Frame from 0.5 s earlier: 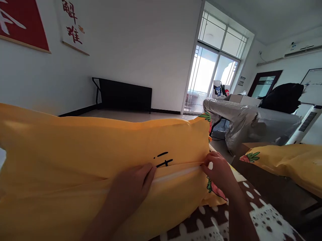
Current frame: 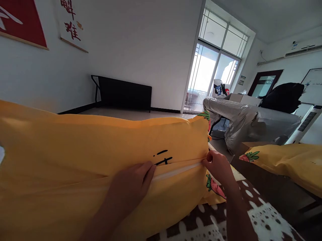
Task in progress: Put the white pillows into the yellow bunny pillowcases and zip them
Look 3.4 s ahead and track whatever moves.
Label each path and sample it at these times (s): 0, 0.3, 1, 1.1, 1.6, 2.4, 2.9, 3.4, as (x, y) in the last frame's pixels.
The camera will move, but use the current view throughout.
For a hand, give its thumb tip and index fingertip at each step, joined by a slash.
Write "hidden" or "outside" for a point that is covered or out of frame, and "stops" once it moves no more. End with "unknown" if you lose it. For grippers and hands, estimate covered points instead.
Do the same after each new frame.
pillow in yellow bunny pillowcase: (118, 177) (118, 177) (117, 178) (118, 178) (117, 177) (118, 180) (119, 180) (124, 181)
left hand: (152, 167)/(149, 178) (152, 168)/(148, 178) (152, 167)/(147, 179) (151, 168)/(147, 178) (152, 167)/(147, 179) (155, 168)/(151, 178) (152, 171)/(146, 183) (133, 187)/(140, 190)
right hand: (207, 160)/(209, 163) (205, 160)/(205, 162) (203, 155)/(202, 156) (203, 157)/(202, 157) (204, 158)/(200, 158) (203, 156)/(203, 157) (190, 162)/(188, 163) (188, 179)/(188, 185)

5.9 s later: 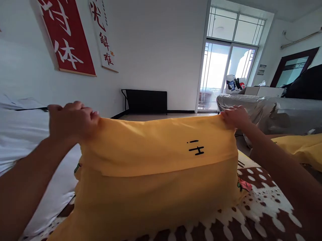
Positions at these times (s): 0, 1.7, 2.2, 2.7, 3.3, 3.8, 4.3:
pillow in yellow bunny pillowcase: (158, 173) (169, 173) (170, 176) (175, 175) (172, 180) (175, 179) (177, 178)
left hand: (98, 112)/(95, 114) (112, 164)/(110, 172) unknown
right hand: (220, 113)/(222, 115) (230, 156)/(229, 163) (235, 163)/(234, 171) (189, 136)/(189, 134) (192, 142)/(192, 141) (222, 148)/(220, 146) (221, 154)/(217, 152)

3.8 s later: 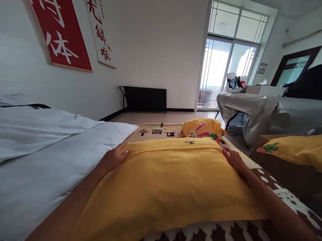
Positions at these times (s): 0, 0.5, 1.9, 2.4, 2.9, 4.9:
pillow in yellow bunny pillowcase: (174, 182) (176, 181) (170, 172) (173, 180) (169, 188) (174, 188)
left hand: (129, 150)/(128, 144) (138, 162)/(140, 158) unknown
right hand: (223, 150)/(221, 147) (222, 156)/(218, 153) (220, 148)/(216, 150) (237, 174)/(236, 179) (203, 172)/(198, 158) (211, 176)/(201, 163)

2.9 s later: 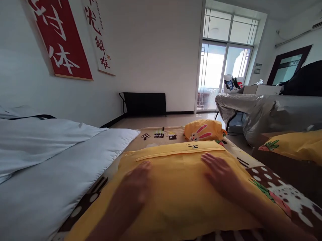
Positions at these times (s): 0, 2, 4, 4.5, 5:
pillow in yellow bunny pillowcase: (177, 189) (183, 189) (179, 182) (177, 179) (180, 177)
right hand: (209, 172)/(203, 159) (217, 175)/(206, 163) unknown

